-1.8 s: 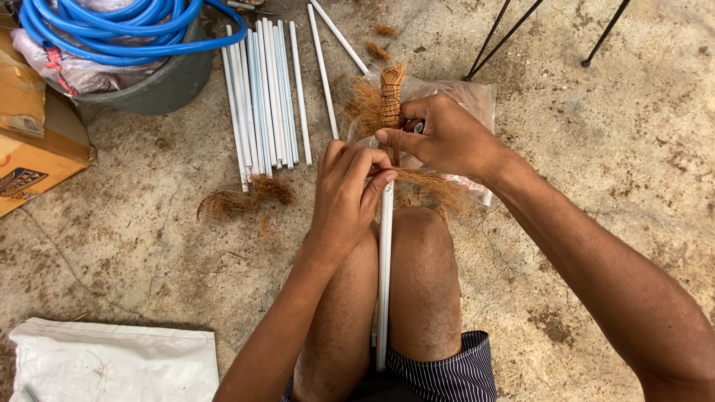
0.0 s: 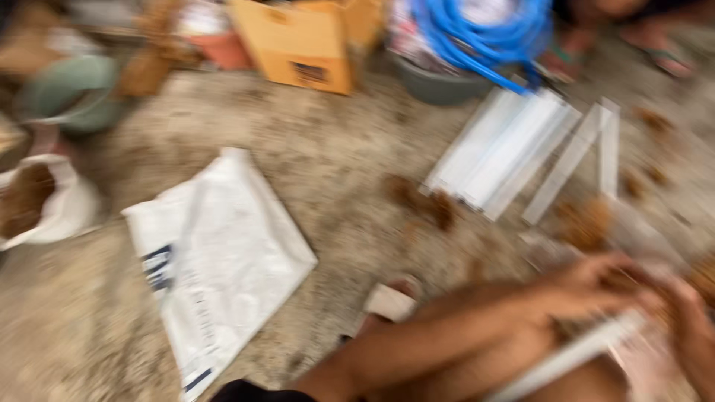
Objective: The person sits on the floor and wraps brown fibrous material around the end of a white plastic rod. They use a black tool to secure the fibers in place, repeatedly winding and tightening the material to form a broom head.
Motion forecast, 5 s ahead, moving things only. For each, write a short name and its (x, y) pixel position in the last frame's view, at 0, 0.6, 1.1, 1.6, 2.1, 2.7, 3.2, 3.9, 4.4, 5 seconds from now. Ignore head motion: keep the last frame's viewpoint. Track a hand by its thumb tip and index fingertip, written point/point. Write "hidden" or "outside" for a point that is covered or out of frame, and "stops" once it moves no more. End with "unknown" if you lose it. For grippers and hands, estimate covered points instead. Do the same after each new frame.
white plastic rod with brown fiber head: (620, 326) (603, 337) (615, 346) (621, 347) (625, 346) (625, 347) (624, 345) (644, 349) (633, 346) (633, 345)
left hand: (660, 304)/(659, 285) (657, 307)/(660, 297) (658, 293)/(655, 288) (635, 281)/(628, 264) (670, 319)/(656, 299) (664, 311)/(659, 293) (606, 311)/(603, 252) (687, 357)/(679, 304) (675, 340)/(679, 315) (674, 330)/(689, 336)

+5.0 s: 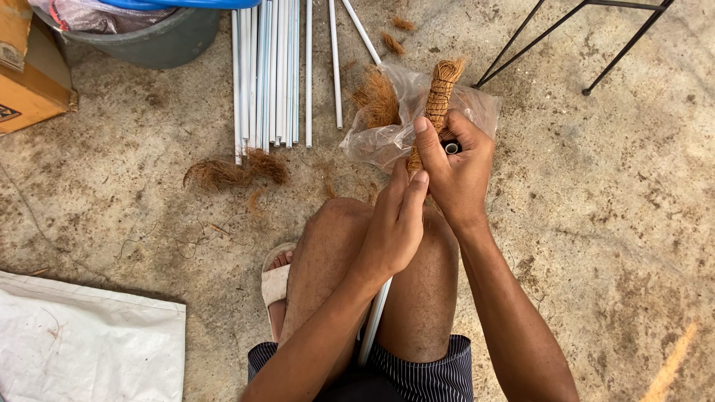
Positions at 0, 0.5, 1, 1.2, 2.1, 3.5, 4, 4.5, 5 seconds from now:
white plastic rod with brown fiber head: (410, 201) (413, 199) (417, 204) (416, 205) (411, 208) (415, 208) (413, 209) (410, 194) (413, 156)
black thread spool: (450, 147) (452, 145) (461, 149) (460, 148) (455, 149) (454, 153) (456, 153) (456, 146) (493, 143)
left hand: (420, 171)/(433, 164) (407, 159)/(432, 170) (421, 172)/(414, 168) (420, 168)/(410, 161) (422, 168)/(395, 152) (432, 198)/(412, 147) (431, 185)/(423, 163) (420, 160)/(418, 161) (432, 134)/(421, 111)
right hand: (420, 119)/(426, 145) (421, 121)/(426, 143) (430, 123)/(427, 138) (429, 123)/(427, 138) (425, 121)/(423, 138) (425, 125)/(425, 146) (427, 127)/(427, 147) (430, 118)/(429, 142) (457, 126)/(455, 149)

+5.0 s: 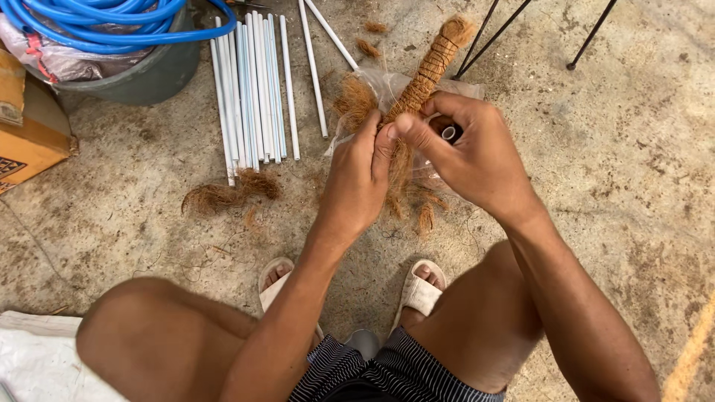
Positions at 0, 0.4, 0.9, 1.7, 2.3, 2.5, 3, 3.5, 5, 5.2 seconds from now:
white plastic rod with brown fiber head: (378, 156) (370, 159) (320, 163) (378, 210) (389, 216) (393, 217) (395, 217) (403, 221) (407, 219) (410, 217)
black thread spool: (449, 133) (452, 138) (450, 174) (440, 175) (450, 148) (452, 140) (454, 147) (461, 142) (449, 148) (457, 145)
left hand: (391, 133)/(383, 111) (403, 143)/(402, 120) (403, 143)/(390, 132) (387, 168)/(403, 165) (403, 180)/(408, 162) (410, 182)/(417, 181) (409, 191)/(417, 187) (418, 192)/(425, 195) (408, 187)/(418, 167) (397, 177)/(408, 158)
right hand: (411, 122)/(415, 144) (411, 131)/(417, 145) (428, 154)/(419, 166) (410, 153)/(405, 170) (446, 112)/(435, 133) (429, 128)/(418, 137) (452, 120)/(436, 137) (439, 136)/(432, 137) (411, 144)/(425, 170) (418, 137)/(432, 164)

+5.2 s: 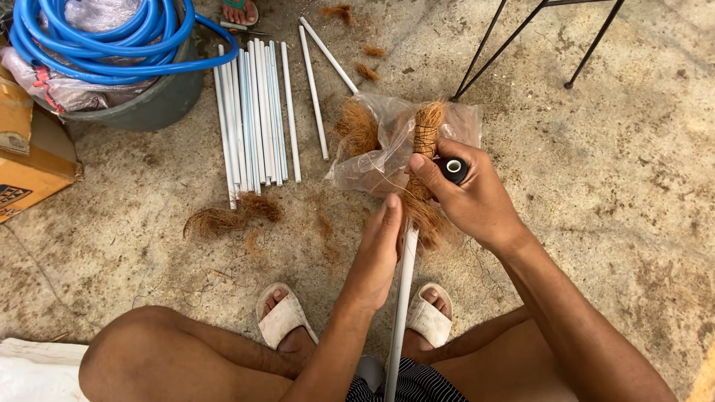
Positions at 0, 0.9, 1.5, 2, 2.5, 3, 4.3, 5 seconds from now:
white plastic rod with brown fiber head: (410, 240) (424, 224) (431, 229) (421, 233) (420, 236) (416, 236) (405, 239) (405, 238)
black thread spool: (452, 169) (462, 163) (488, 164) (480, 162) (477, 166) (471, 163) (457, 167) (455, 169)
left hand: (395, 201)/(407, 181) (420, 213)/(422, 198) (413, 197)/(412, 192) (383, 197)/(391, 185) (419, 200)/(409, 184) (420, 202)/(404, 163) (415, 204)/(413, 188) (402, 204)/(387, 184)
right hand: (415, 163)/(430, 188) (434, 152)/(426, 165) (449, 153)/(452, 186) (441, 151)/(455, 183) (437, 154)/(432, 175) (434, 150)/(437, 177) (409, 184)/(425, 182) (407, 183)/(425, 187)

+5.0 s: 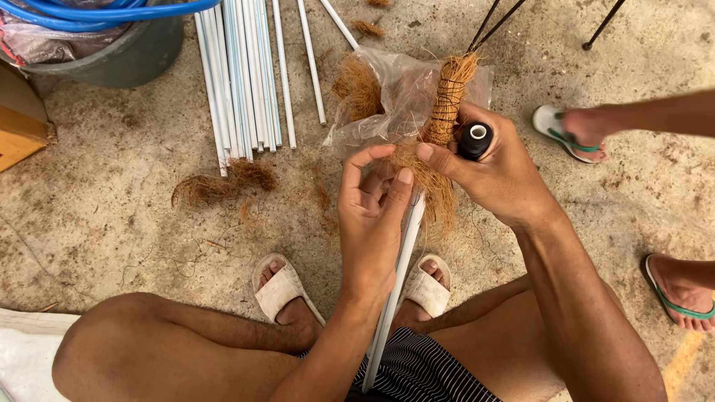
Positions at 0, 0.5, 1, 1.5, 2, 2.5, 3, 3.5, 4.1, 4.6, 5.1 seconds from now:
white plastic rod with brown fiber head: (413, 214) (413, 215) (412, 214) (405, 214) (391, 191) (386, 199) (388, 201) (381, 206) (375, 186) (382, 190) (387, 198)
black thread spool: (475, 138) (468, 137) (469, 135) (461, 132) (467, 119) (461, 127) (455, 129) (452, 142) (451, 134) (439, 135) (429, 135)
left hand: (412, 177)/(395, 152) (420, 170)/(397, 131) (424, 165)/(420, 142) (430, 164)/(426, 167) (411, 151)/(423, 151) (406, 159)/(417, 156) (399, 158)/(406, 157) (368, 171)/(394, 176) (403, 140)/(405, 134) (448, 149)/(432, 129) (413, 170)/(397, 149)
right hand: (418, 152)/(439, 157) (417, 153)/(438, 159) (415, 150)/(422, 144) (411, 145)/(423, 145) (412, 127)/(438, 145) (416, 138)/(433, 155) (408, 119)/(412, 145) (411, 124)/(422, 158) (420, 122)/(418, 125) (403, 110)/(407, 112) (404, 114)/(415, 112)

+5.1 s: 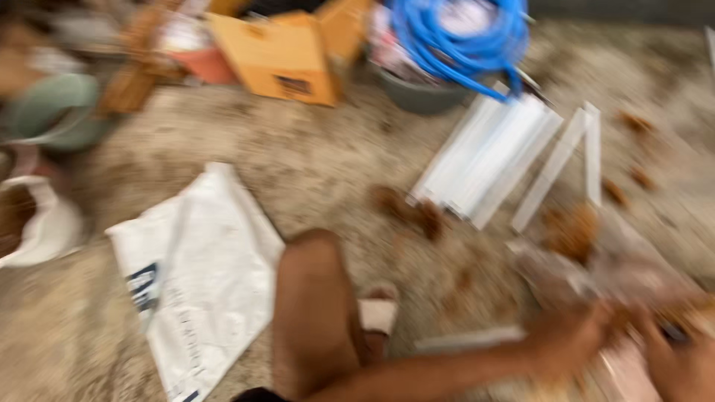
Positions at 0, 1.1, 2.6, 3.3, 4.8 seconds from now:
white plastic rod with brown fiber head: (559, 333) (598, 310) (555, 287) (581, 389) (533, 299)
black thread spool: (673, 332) outside hidden outside outside
left hand: (615, 339)/(611, 308) (693, 357)/(702, 311) (657, 367)/(645, 357) outside outside/(613, 394)
right hand: (664, 293)/(674, 300) outside/(698, 347) (701, 382)/(693, 382) outside (683, 368)/outside

